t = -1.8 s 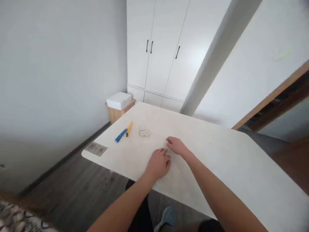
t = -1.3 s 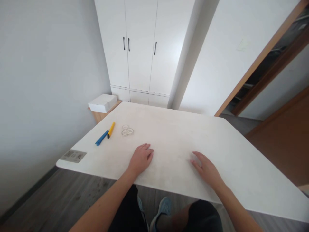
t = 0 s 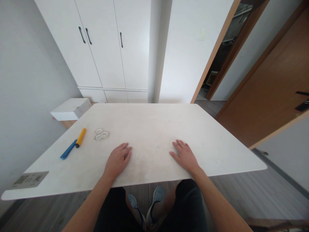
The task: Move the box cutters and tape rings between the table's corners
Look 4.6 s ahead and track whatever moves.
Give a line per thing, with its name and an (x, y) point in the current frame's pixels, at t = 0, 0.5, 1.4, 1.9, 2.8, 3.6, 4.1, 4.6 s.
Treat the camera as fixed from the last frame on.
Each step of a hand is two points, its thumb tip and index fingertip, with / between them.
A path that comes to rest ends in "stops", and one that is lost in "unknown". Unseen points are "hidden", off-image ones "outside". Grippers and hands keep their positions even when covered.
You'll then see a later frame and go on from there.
white tape ring: (105, 134) (105, 134) (105, 134) (105, 134) (104, 133) (98, 137) (96, 137) (96, 138)

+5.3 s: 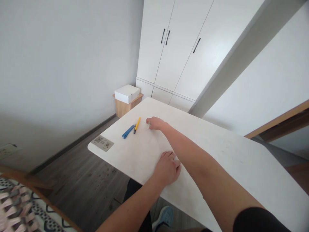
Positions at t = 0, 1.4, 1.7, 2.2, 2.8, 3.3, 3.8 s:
yellow box cutter: (137, 125) (137, 125) (137, 125) (137, 125) (137, 125) (137, 125) (143, 125)
white tape ring: (149, 123) (195, 148) (260, 186) (246, 175) (248, 176) stops
white tape ring: (149, 125) (194, 149) (258, 188) (244, 177) (246, 178) stops
white tape ring: (149, 126) (194, 151) (257, 190) (243, 178) (245, 179) stops
right hand: (150, 128)/(147, 123) (194, 153)/(191, 146) (260, 194)/(251, 182) (247, 184)/(240, 173) (244, 181)/(242, 166) (146, 128)/(148, 135) (146, 127)/(146, 124)

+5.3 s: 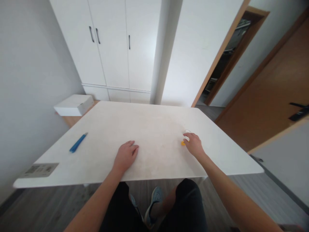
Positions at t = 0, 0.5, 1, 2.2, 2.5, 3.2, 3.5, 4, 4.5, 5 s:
yellow box cutter: (184, 143) (190, 142) stops
blue box cutter: (78, 142) (78, 142) (87, 134) (200, 147) stops
right hand: (185, 139)/(183, 135) (80, 142)/(89, 143) (88, 137)/(87, 140) (183, 149)/(179, 145) (157, 154)/(158, 142) stops

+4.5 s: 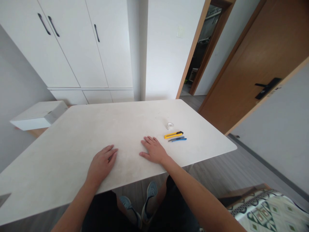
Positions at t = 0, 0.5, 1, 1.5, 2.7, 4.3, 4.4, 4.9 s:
yellow box cutter: (174, 135) (174, 135) (174, 135) (174, 135) (167, 125) (54, 151) (56, 153) (56, 153)
blue box cutter: (178, 139) (178, 139) (178, 139) (184, 139) (170, 123) (47, 160) stops
white tape ring: (170, 124) (170, 124) (170, 124) (170, 124) hidden hidden hidden (84, 138)
right hand: (140, 154)/(141, 141) (140, 154)/(141, 141) (141, 152)/(142, 142) (169, 140)/(164, 138) (168, 129)/(169, 124) (55, 150)/(55, 144) (67, 148)/(68, 141) (79, 137)/(86, 133)

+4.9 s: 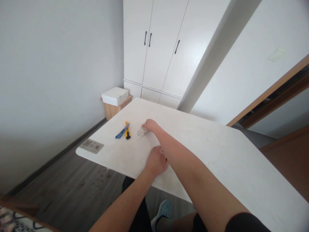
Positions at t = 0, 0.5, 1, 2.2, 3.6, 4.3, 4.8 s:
right hand: (142, 126)/(146, 124) (152, 127)/(151, 125) (181, 154)/(177, 151) (218, 180)/(220, 169) (218, 179)/(220, 168) unknown

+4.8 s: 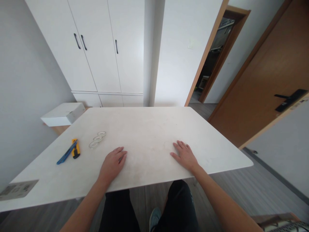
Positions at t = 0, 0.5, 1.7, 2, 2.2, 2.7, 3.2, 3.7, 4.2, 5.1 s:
white tape ring: (101, 135) (101, 135) (97, 137) (92, 141) (91, 143) (90, 143) (91, 144) (90, 145) (109, 136) (143, 139)
white tape ring: (98, 139) (98, 139) (96, 140) (92, 143) (91, 145) (90, 146) (91, 146) (91, 146) (109, 138) (143, 141)
white tape ring: (94, 144) (94, 144) (94, 144) (94, 144) (94, 144) (92, 147) (93, 147) (92, 147) (109, 140) (144, 143)

